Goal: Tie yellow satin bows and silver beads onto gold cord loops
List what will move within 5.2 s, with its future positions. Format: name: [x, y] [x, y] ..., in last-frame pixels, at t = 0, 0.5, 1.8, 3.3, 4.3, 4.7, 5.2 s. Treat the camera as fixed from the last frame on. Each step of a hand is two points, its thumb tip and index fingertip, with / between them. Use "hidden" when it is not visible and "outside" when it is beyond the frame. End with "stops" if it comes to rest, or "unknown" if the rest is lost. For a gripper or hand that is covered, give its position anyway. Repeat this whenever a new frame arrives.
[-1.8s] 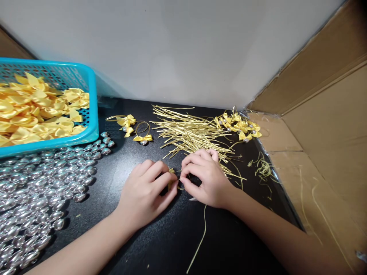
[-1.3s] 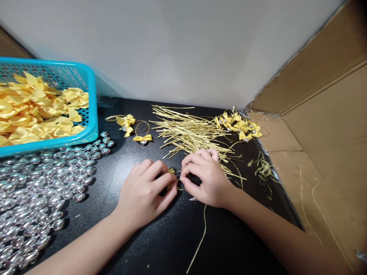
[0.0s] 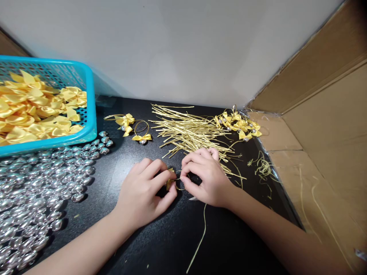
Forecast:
yellow bow with silver bead and gold loop: [171, 180] [172, 177] [173, 177] [178, 174] [176, 177] stops

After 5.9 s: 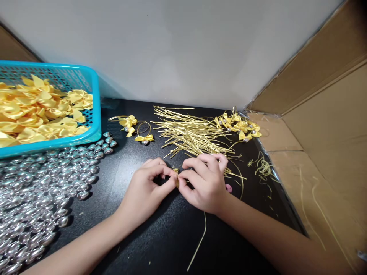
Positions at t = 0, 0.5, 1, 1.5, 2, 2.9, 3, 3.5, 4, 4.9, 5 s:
left hand: [176, 176]/[175, 184] [174, 175]/[175, 182] [173, 176]/[175, 182] [174, 176]/[175, 183] [175, 177]/[176, 183] [177, 179]/[175, 179] [176, 178]/[175, 179] [182, 184]/[185, 169] [183, 179]/[179, 187] [181, 180]/[182, 181] [181, 179]/[183, 179]
right hand: [182, 174]/[184, 180] [183, 173]/[185, 178] [184, 175]/[185, 179] [182, 177]/[185, 179] [184, 175]/[184, 179] [183, 172]/[180, 176] [183, 172]/[180, 175] [184, 171]/[180, 176] [184, 171]/[182, 174] [188, 165]/[185, 167] [192, 162]/[189, 157]

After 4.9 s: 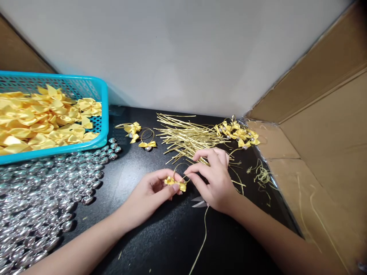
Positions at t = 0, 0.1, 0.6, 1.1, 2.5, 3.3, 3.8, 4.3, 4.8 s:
pink thread snips: [202, 202] [202, 202] [213, 202] [216, 186] [196, 180] stops
left hand: [183, 186]/[184, 187] [183, 185]/[184, 185] [181, 183]/[184, 183] [181, 184]/[178, 182] [183, 186]/[177, 186] [183, 186]/[177, 186] [184, 189]/[177, 188] stops
right hand: [190, 172]/[187, 173] [194, 168]/[191, 163] [221, 205]/[221, 202] [222, 194]/[207, 185] [197, 182]/[198, 189] unknown

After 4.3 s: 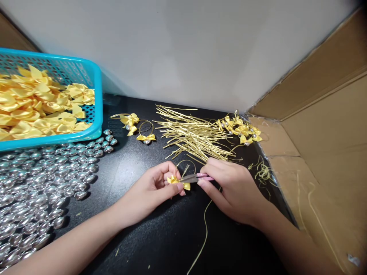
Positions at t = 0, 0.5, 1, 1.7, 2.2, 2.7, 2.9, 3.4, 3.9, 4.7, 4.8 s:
yellow bow with silver bead and gold loop: [179, 183] [179, 183] [179, 183] [179, 182] [182, 179] [185, 190] [185, 190] [189, 186] [187, 190] [190, 188] [190, 188]
pink thread snips: [200, 178] [201, 178] [201, 178] [210, 153] [211, 156] stops
left hand: [186, 185]/[178, 184] [187, 186]/[179, 184] [188, 185]/[180, 184] [183, 184]/[180, 182] [182, 182]/[179, 177] [187, 195]/[185, 190] [185, 189]/[184, 192] [182, 191]/[182, 188] [178, 196]/[183, 193] [180, 192]/[184, 183] [180, 192]/[181, 186]
right hand: [200, 180]/[204, 184] [200, 182]/[205, 184] [201, 179]/[205, 184] [207, 156]/[205, 154] [207, 160]/[203, 154] [189, 188]/[188, 192] [189, 190]/[190, 193] [202, 190]/[203, 192] [191, 188]/[195, 190] [191, 185]/[192, 187] [190, 186]/[191, 191]

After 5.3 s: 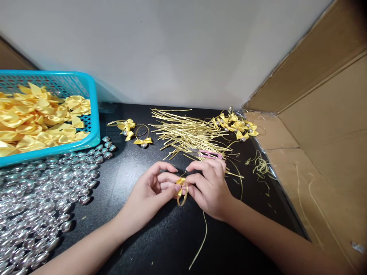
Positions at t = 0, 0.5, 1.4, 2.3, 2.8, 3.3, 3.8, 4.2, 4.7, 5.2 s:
yellow bow with silver bead and gold loop: [182, 187] [175, 179] [181, 183] [156, 153] [128, 137] [128, 141] stops
long gold cord: [206, 228] [206, 228] [206, 228] [206, 228] [206, 228] [206, 228] [203, 225] [195, 240] [195, 240] [183, 232]
left hand: [182, 186]/[175, 173] [178, 177]/[167, 164] [183, 190]/[186, 175] [153, 164]/[159, 155] [134, 145]/[135, 130] [179, 199]/[177, 188] outside/[215, 269] outside/[174, 243] outside/[203, 267] [154, 263]/[187, 242]
right hand: [185, 182]/[186, 186] [185, 188]/[183, 189] [188, 179]/[187, 183] [196, 176]/[191, 174] [199, 172]/[193, 173] outside [218, 201]/[210, 188] [208, 200]/[201, 190] [213, 194]/[208, 185] outside/[181, 274]

